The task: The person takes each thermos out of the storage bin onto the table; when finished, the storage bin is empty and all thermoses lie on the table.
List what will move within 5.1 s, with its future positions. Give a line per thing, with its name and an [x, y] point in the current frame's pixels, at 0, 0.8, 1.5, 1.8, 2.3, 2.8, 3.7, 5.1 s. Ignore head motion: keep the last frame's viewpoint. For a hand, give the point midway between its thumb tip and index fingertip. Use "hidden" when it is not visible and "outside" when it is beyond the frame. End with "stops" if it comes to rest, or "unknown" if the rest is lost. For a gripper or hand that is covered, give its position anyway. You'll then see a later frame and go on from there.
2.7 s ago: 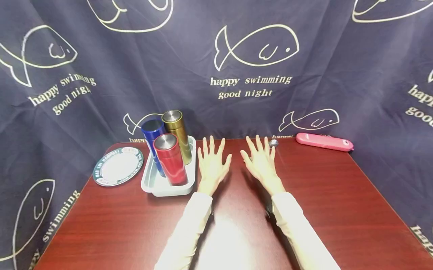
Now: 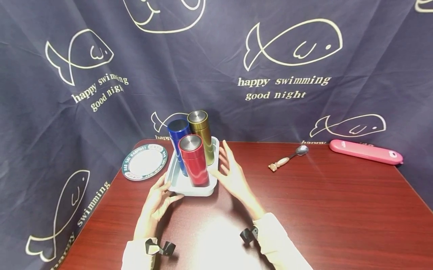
red thermos: [194, 160] [195, 160] [204, 146] [220, 143] [259, 145] [303, 156] [319, 164] [321, 165]
right hand: [221, 155] [199, 160] [205, 144] [221, 140] [259, 143] [305, 152] [324, 159] [275, 117]

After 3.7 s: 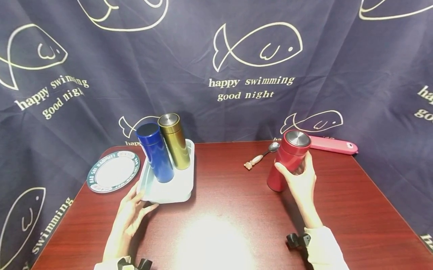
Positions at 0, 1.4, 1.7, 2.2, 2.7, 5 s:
right hand: [292, 155] [245, 118] [228, 124] [197, 130] [182, 134] unknown

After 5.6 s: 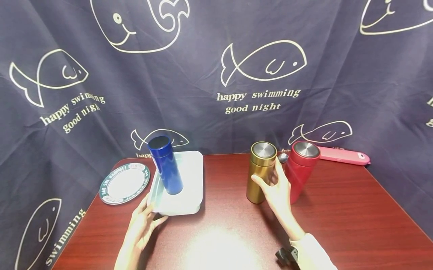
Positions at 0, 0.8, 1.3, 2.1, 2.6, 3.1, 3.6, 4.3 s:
blue thermos: [166, 165] [166, 165] [166, 165] [166, 165] [167, 164] [168, 165] [174, 156] [207, 150]
right hand: [268, 166] [268, 148] [240, 126] [190, 146] [171, 153] [168, 155] [177, 146] [208, 145]

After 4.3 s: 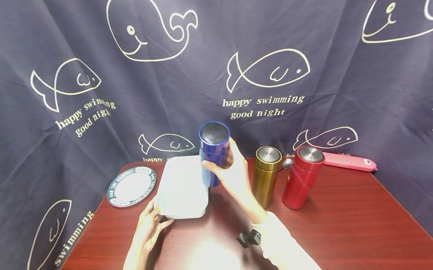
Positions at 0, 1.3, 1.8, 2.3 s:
blue thermos: [214, 154] [230, 180] stops
right hand: [214, 149] [234, 173] [232, 172] [235, 165]

